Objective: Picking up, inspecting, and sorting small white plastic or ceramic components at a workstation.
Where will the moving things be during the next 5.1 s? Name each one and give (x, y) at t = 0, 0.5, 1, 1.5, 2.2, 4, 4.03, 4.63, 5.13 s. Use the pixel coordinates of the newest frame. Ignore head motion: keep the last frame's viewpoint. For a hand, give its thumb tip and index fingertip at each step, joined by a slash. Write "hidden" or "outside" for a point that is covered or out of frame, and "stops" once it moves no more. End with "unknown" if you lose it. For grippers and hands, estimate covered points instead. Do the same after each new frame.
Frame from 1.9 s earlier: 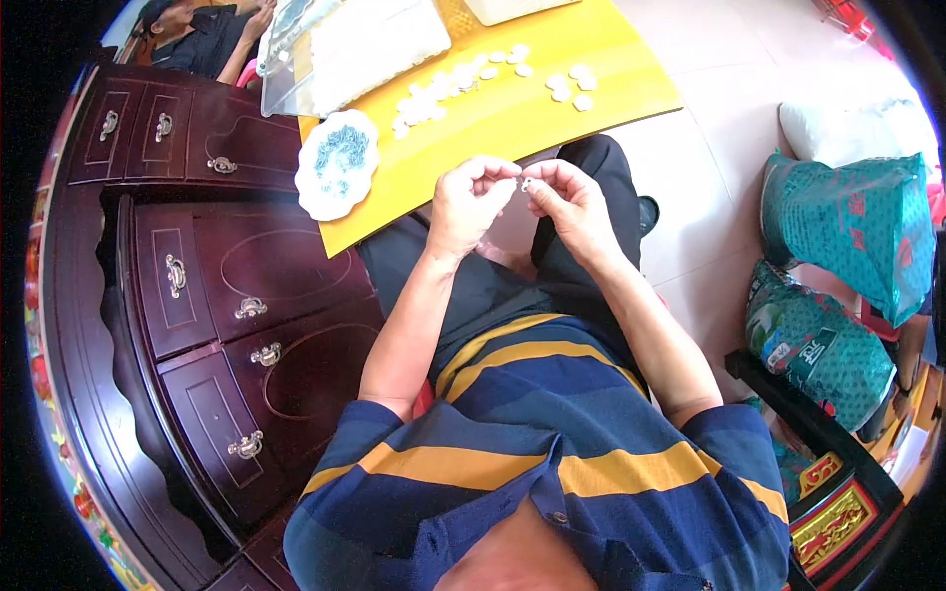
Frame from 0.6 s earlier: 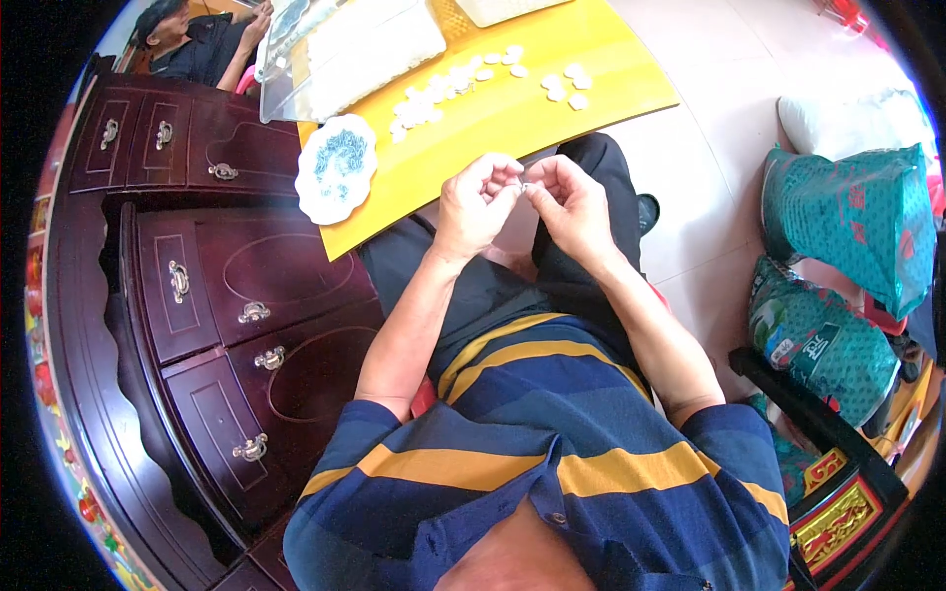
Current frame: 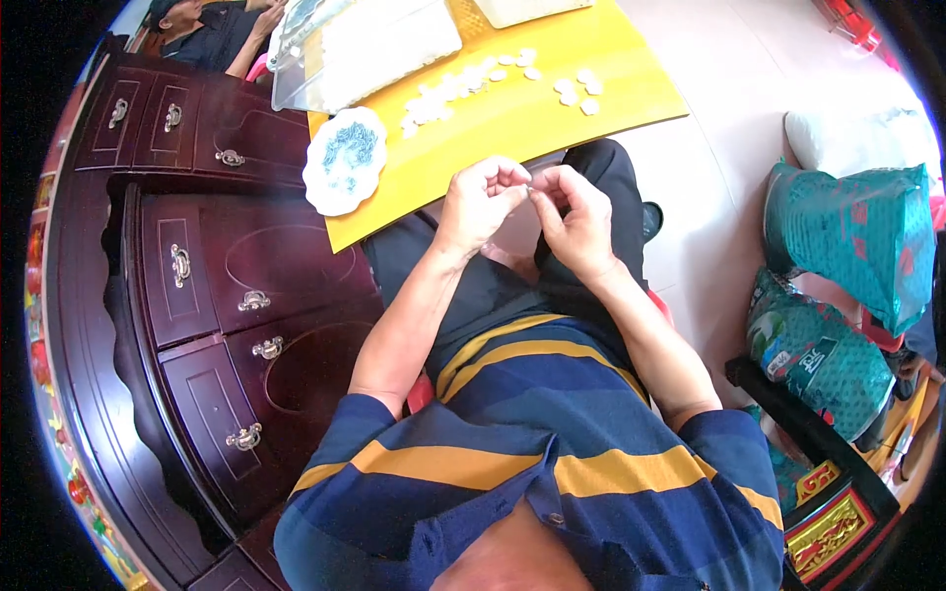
left hand: (524, 191)/(525, 180) (527, 183)/(525, 157) (514, 174)/(514, 160) (451, 141)/(450, 120) (427, 138)/(428, 115) (406, 157)/(404, 144) (402, 165)/(400, 152) (395, 179)/(389, 172) (367, 216)/(365, 210)
right hand: (536, 192)/(538, 186) (538, 183)/(542, 176) (545, 179)/(548, 170) stops

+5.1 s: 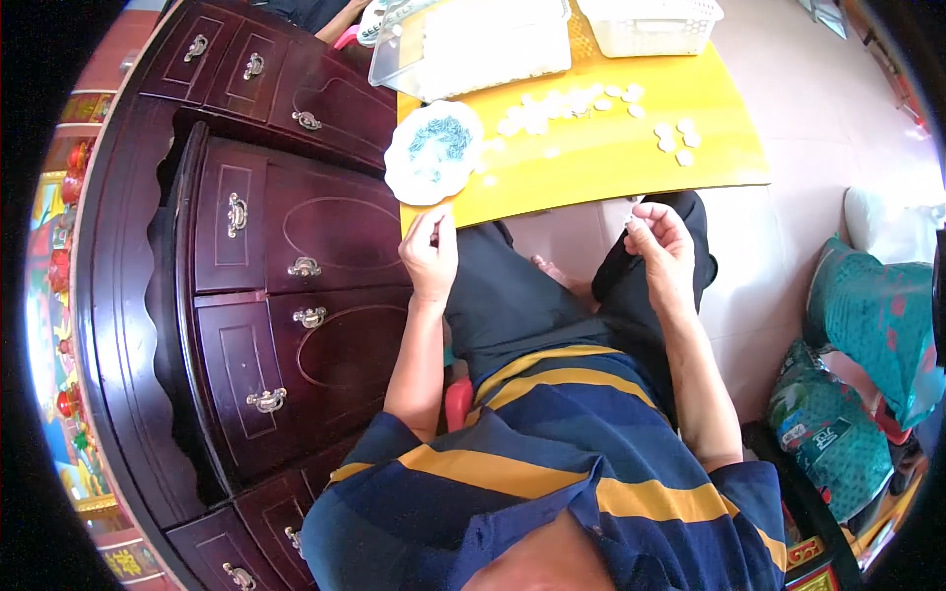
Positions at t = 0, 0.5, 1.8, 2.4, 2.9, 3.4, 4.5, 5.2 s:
small white plastic housing: (630, 220) (631, 219) (639, 209) (629, 211) (617, 217) (613, 223) (603, 238) (604, 238)
small white plastic cover: hidden hidden (616, 202) hidden hidden hidden (592, 230) (595, 230)
left hand: (446, 213)/(445, 206) (575, 133)/(579, 120) (611, 201)/(616, 204) (645, 270)/(643, 264) (631, 285)/(632, 274) (592, 246)/(594, 236) (586, 235)/(590, 219) (590, 234)/(594, 221)
right hand: (634, 221)/(635, 211) (637, 218)/(639, 209) (642, 213)/(643, 204) (634, 213)/(633, 203) (619, 220)/(618, 211) (620, 224)/(618, 216) (607, 239)/(607, 231) (608, 238)/(609, 230)

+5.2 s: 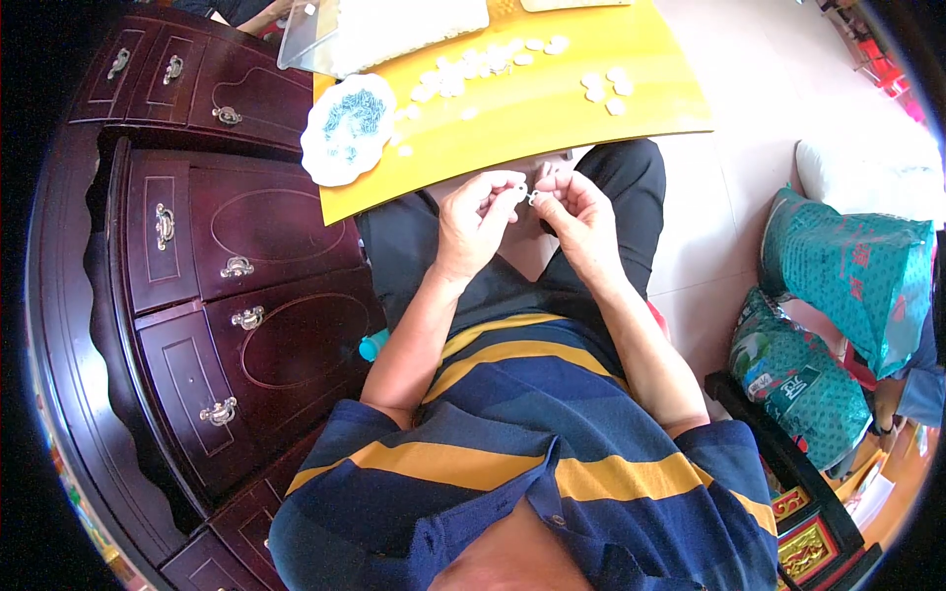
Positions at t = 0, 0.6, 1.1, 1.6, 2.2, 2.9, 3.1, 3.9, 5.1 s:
small white plastic housing: (534, 197) (535, 195) (528, 200) (527, 205) (531, 193) (537, 191) (541, 189) (577, 100) (582, 92)
small white plastic cover: (522, 189) (529, 191) (528, 197) (527, 202) (531, 192) (536, 191) (539, 189) (577, 100) (582, 92)
left hand: (516, 194)/(520, 180) (523, 193)/(527, 181) (522, 193)/(525, 186) (520, 193)/(526, 186) (533, 205)/(534, 179) (533, 199)/(534, 182) (536, 196)/(536, 182) (570, 117)/(574, 98) (484, 123)/(475, 127)
right hand: (537, 197)/(538, 188) (540, 196)/(540, 187) (530, 203)/(527, 197) (528, 204)/(527, 203) (544, 191)/(536, 190) (545, 189)/(536, 193) (547, 189)/(537, 191) (559, 182)/(551, 176) (557, 183)/(549, 180)

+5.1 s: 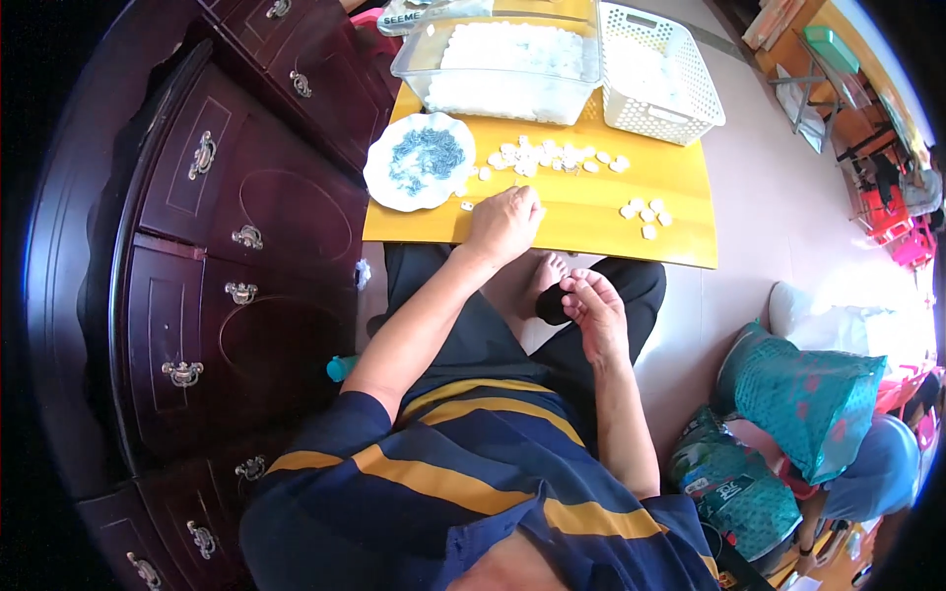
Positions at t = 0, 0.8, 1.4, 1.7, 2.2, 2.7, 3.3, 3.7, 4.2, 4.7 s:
small white plastic housing: hidden hidden hidden hidden (578, 277) (572, 278) (571, 280) (570, 281) (581, 278) (599, 267)
left hand: (539, 207)/(530, 207) (536, 222)/(537, 217) (513, 176)/(505, 174) (517, 191)/(511, 188) (557, 269)/(563, 265) (562, 277)/(567, 268) (565, 273)/(569, 262) (564, 274)/(572, 267) (574, 275)/(583, 259) (579, 207)/(586, 184)
right hand: (583, 279)/(576, 275) (587, 278)/(578, 285) (585, 277)/(579, 283) (584, 279)/(576, 287) (582, 277)/(576, 277) (578, 278)/(570, 278) (575, 280)/(567, 279) (571, 281)/(567, 282) (584, 277)/(580, 277) (606, 272)/(599, 272)

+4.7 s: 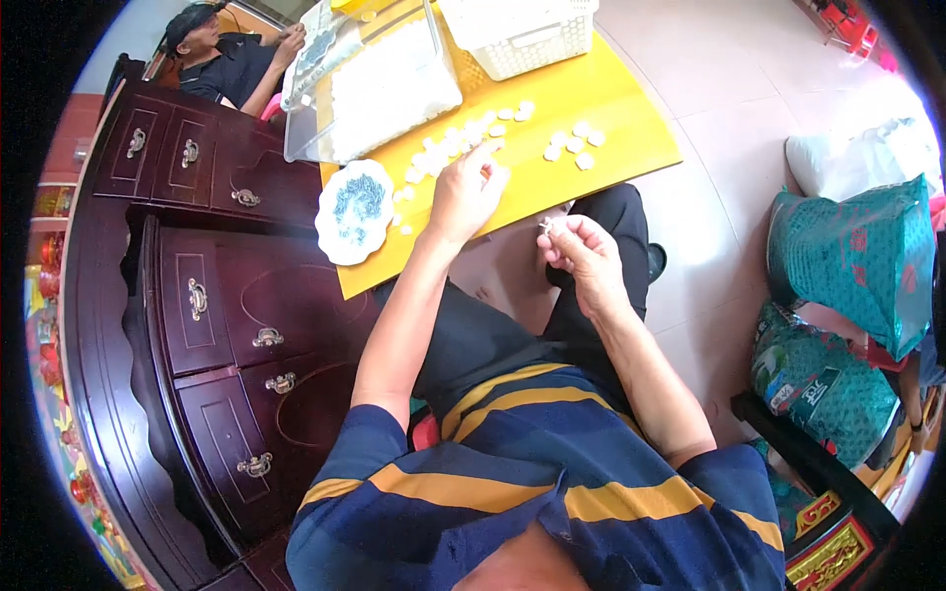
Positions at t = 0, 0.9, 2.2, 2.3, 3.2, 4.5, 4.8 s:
small white plastic cover: (497, 130) hidden (515, 226) (517, 230) stops
left hand: (505, 175)/(502, 150) (514, 165)/(507, 167) (514, 234)/(513, 218) (516, 236)/(514, 219) (517, 243)/(520, 221) stops

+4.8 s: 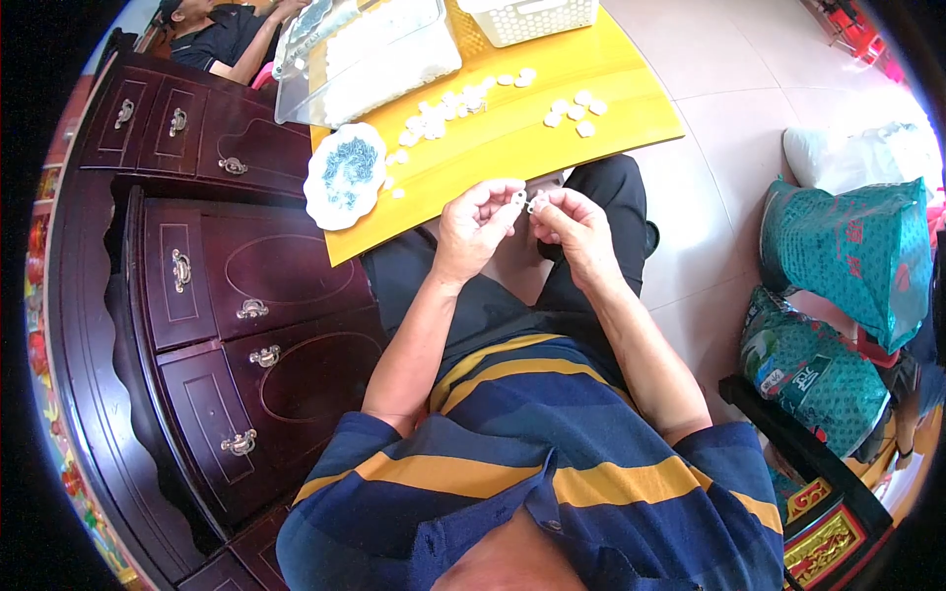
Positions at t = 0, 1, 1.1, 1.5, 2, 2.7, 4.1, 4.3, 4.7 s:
small white plastic housing: (537, 202) (536, 202) (533, 203) (526, 209) (531, 210) (540, 207) (614, 109) (614, 106) (616, 99)
small white plastic cover: (519, 198) (525, 201) (526, 203) (524, 209) (531, 210) (540, 207) (614, 109) (614, 106) (616, 99)
left hand: (515, 205)/(519, 186) (519, 206)/(523, 188) (522, 209)/(526, 191) (524, 217)/(531, 195) (540, 215)/(535, 194) (542, 216)/(541, 201) (471, 188)/(471, 179) stops
right hand: (537, 203)/(534, 205) (538, 205)/(533, 206) (537, 206)/(532, 206) (532, 208)/(527, 208) (547, 202)/(539, 204) (545, 204)/(538, 211) (617, 105)/(627, 110) (586, 87)/(590, 84) (497, 102)/(509, 100)

